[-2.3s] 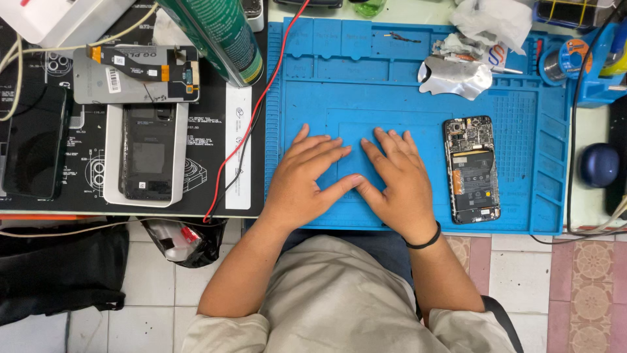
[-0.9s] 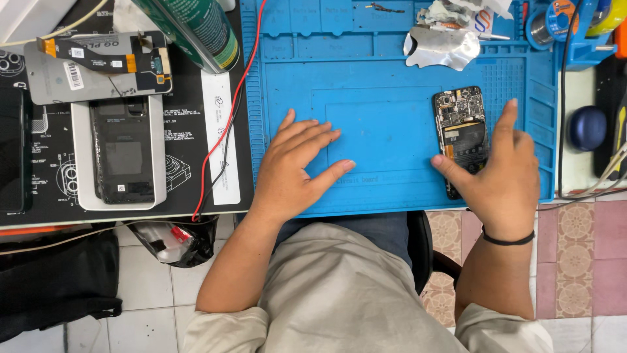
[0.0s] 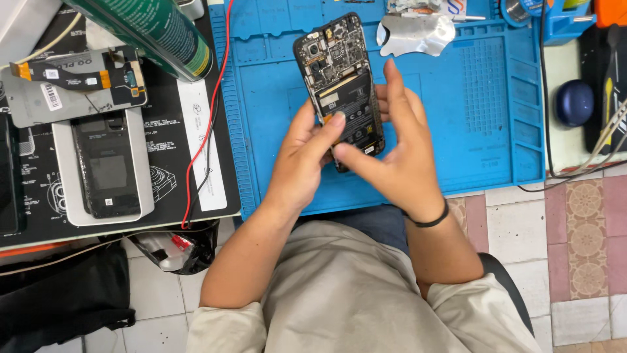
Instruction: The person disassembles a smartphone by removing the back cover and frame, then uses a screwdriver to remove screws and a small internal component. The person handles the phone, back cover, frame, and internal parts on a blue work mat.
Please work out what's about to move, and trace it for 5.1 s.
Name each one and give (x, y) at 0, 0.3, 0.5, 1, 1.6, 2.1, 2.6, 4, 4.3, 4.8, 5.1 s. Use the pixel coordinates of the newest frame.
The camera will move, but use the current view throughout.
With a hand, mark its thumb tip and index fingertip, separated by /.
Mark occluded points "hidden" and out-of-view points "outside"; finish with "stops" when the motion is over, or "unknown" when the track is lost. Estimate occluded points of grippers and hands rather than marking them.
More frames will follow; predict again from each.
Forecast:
opened smartphone with exposed board and battery: (341, 93) (338, 113) (344, 116) (348, 122) (350, 124) (348, 122) (346, 120) (325, 131) (316, 135) stops
grey phone display panel with flex cable: (74, 86) (74, 86) (74, 86) (74, 86) (74, 86) (74, 86) (74, 86) (117, 82) (113, 68) hidden hidden
left hand: (338, 119)/(342, 89) (328, 143)/(335, 107) (333, 147)/(343, 114) (335, 148)/(343, 113) (335, 150)/(342, 111) (333, 145)/(342, 109) (333, 142)/(340, 106) (107, 127)/(73, 99) (102, 119)/(65, 88) (41, 75)/(25, 74) unknown
right hand: (340, 148)/(394, 66) (369, 120)/(366, 89) (362, 120)/(363, 90) (367, 120)/(372, 104) (371, 120)/(371, 103) (370, 123)/(359, 99) (369, 111)/(357, 96) (349, 107)/(341, 84) (335, 107)/(328, 82) (336, 108)/(328, 79) (334, 105)/(325, 77)

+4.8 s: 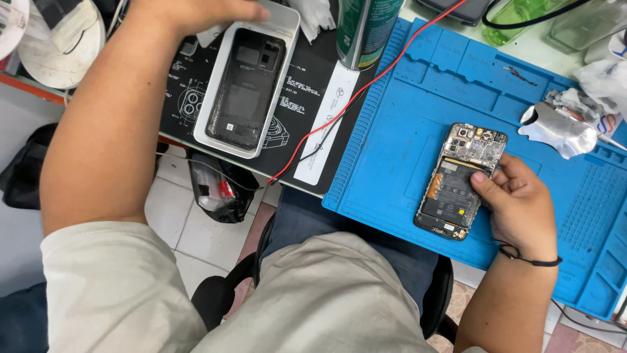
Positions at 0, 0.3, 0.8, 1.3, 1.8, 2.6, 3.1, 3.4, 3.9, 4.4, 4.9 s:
black phone back cover: (246, 88) (246, 88) (246, 88) (246, 88) (252, 121) (364, 157) (362, 161) (358, 161) (448, 148) (554, 221) (548, 236)
white plastic tray: (248, 78) (248, 78) (248, 78) (248, 78) (256, 113) (372, 147) (368, 149) stops
right hand: (472, 167)/(474, 140) (473, 165)/(473, 138) (479, 171)/(485, 145) (477, 171)/(492, 151) (469, 171)/(491, 155) (446, 151)/(455, 139) (395, 126)/(400, 119) (395, 129)/(397, 117) (547, 113)/(540, 115) (596, 178)/(596, 175) (395, 126)/(397, 113)

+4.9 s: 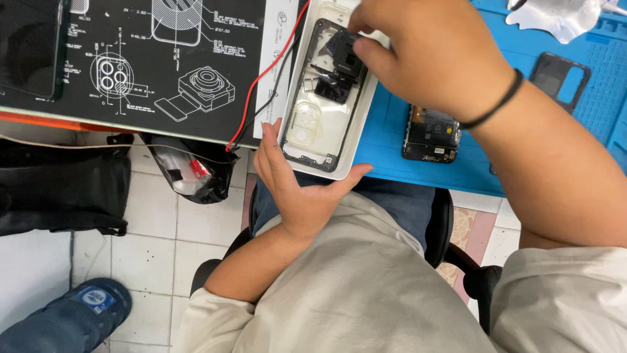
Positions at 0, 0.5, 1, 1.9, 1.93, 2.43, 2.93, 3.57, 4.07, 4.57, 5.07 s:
black phone back cover: (554, 83) (554, 83) (554, 83) (554, 83) (554, 83) (576, 110) (607, 100) (330, 61) (330, 77) stops
black phone mid-frame: (324, 95) (356, 64) (388, 32) (524, 85) (509, 93) (477, 81) (463, 70) (457, 32) (451, 83) (382, 99) (384, 102)
white plastic tray: (327, 82) (328, 83) (328, 69) stops
left hand: (369, 167)/(263, 124) (366, 162)/(261, 121) (357, 159)/(240, 129) (485, 159)/(489, 87) (476, 150)/(485, 81) (420, 101)/(458, 67) (411, 90)/(455, 69) (401, 106)/(429, 123) (408, 108)/(423, 57) (348, 139)/(351, 87) (353, 139)/(356, 86)

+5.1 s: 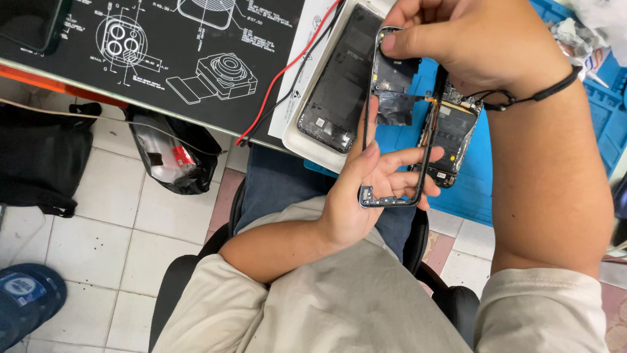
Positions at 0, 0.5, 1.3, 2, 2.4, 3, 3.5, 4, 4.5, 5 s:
black phone mid-frame: (402, 116) (402, 116) (417, 122) (435, 126) (434, 120) (418, 107) (442, 113) (472, 140) (513, 170) (489, 163)
left hand: (367, 144)/(373, 95) (369, 143)/(374, 95) (364, 147)/(381, 104) (363, 146)/(391, 105) (360, 143)/(389, 103) (344, 132)/(373, 93) (372, 140)/(394, 95) (424, 152)/(437, 110) (471, 214)/(478, 136) (459, 214)/(469, 142)
right hand: (382, 43)/(385, 33) (367, 36)/(355, 22) (402, 6)/(372, 17) (425, 20)/(411, 43) (431, 5)/(408, 44) (384, 54)/(375, 41) (454, 62)/(458, 67) (483, 171)/(503, 148) (517, 203)/(517, 190) (501, 191)/(500, 177)

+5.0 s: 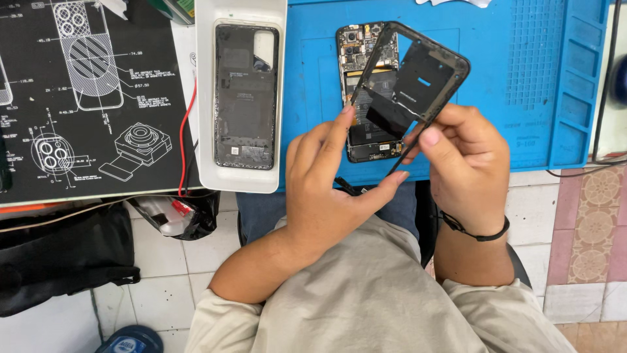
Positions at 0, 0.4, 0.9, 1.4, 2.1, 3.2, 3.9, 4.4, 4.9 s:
opened smartphone with exposed board and battery: (368, 92) (368, 91) (364, 87) (422, 80) (470, 117) (417, 112) (420, 114) (415, 119) (400, 115)
black phone mid-frame: (396, 110) (329, 108) (325, 108) (317, 141) (345, 157) (383, 125) (370, 126) (386, 123) (406, 115)
left hand: (392, 174)/(346, 107) (353, 157)/(311, 93) (349, 154)/(303, 94) (351, 214)/(318, 112) (371, 251)/(341, 116) (396, 201)/(367, 95) (386, 198)/(377, 107) (400, 195)/(378, 99) (424, 184)/(378, 94)
right hand: (428, 131)/(424, 115) (367, 126)/(411, 74) (345, 120)/(402, 58) (430, 110)/(447, 76) (474, 148)/(498, 117) (421, 133)/(443, 99) (425, 137)/(449, 106) (451, 131)/(439, 106) (425, 144)/(420, 104)

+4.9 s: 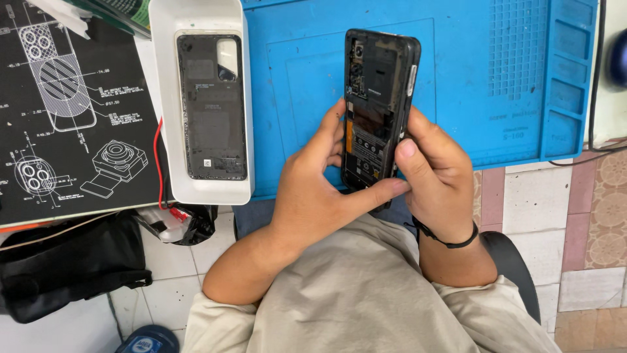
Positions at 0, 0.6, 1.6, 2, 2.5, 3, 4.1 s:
opened smartphone with exposed board and battery: (375, 116) (389, 121) (390, 148) (381, 127) (380, 87) (384, 76) (373, 81)
black phone mid-frame: (380, 116) (389, 121) (390, 148) (381, 127) (379, 84) (383, 74) (372, 78)
left hand: (401, 190)/(348, 95) (346, 133)/(348, 104) (335, 154)/(356, 155) (324, 135)/(348, 137) (321, 100)/(351, 103) (329, 102)/(356, 97) (325, 104)/(347, 94)
right hand: (403, 145)/(397, 102) (413, 141)/(404, 104) (477, 90)/(455, 118) (405, 162)/(387, 136) (382, 177)/(370, 150) (385, 169)/(384, 144) (442, 153)/(406, 162)

